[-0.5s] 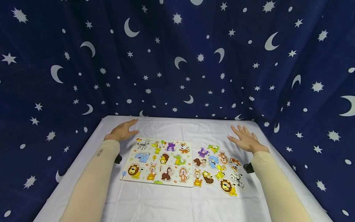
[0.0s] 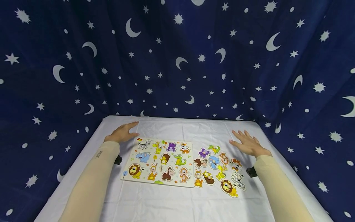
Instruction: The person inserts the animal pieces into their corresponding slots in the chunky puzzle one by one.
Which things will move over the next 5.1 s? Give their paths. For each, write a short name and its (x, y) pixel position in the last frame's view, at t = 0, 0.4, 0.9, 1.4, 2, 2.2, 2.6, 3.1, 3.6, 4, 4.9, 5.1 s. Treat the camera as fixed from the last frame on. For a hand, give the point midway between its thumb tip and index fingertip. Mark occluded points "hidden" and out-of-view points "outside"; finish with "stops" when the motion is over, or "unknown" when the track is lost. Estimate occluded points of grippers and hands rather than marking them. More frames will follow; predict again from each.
left hand: (140, 128) (140, 130) (139, 134) (140, 138) (140, 141) (139, 142) (139, 144) stops

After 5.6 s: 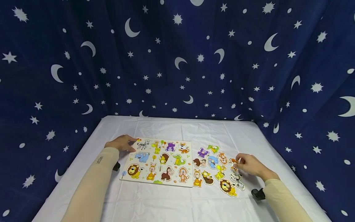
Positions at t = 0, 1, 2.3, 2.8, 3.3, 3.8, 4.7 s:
right hand: (240, 167) (241, 175) (241, 180) stops

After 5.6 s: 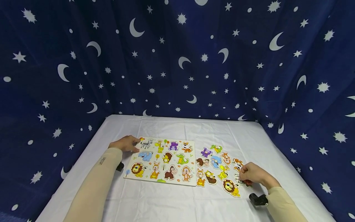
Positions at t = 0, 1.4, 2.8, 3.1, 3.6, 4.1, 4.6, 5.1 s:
zebra puzzle piece: (239, 180) (237, 179) (232, 172) (225, 168) (215, 163) (204, 158) (190, 154) (182, 151)
right hand: (246, 182) (244, 182) (238, 175) (232, 172) (221, 166) (210, 161) (196, 156) (188, 153)

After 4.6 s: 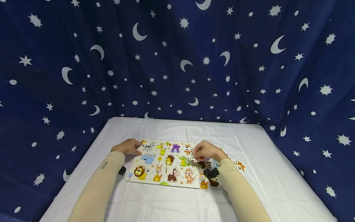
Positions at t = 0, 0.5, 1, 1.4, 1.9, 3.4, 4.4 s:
zebra puzzle piece: (192, 156) (184, 154) (177, 153) (175, 152) (171, 152) (153, 150) (149, 149)
right hand: (199, 159) (190, 156) (183, 156) (179, 155) (176, 154) (158, 153) (154, 151)

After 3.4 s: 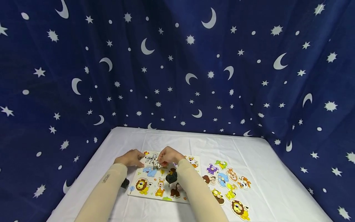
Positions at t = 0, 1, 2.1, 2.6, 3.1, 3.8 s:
zebra puzzle piece: (156, 161) (152, 159) stops
right hand: (161, 164) (158, 162) (153, 161) (153, 161) (153, 161) (154, 157)

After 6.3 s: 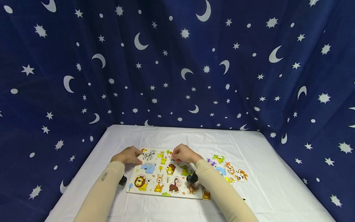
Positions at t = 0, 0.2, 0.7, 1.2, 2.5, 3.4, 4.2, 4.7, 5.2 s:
right hand: (176, 160) (177, 160) (184, 163) (188, 164) (202, 166) (208, 168) (217, 171) (223, 174) (224, 175)

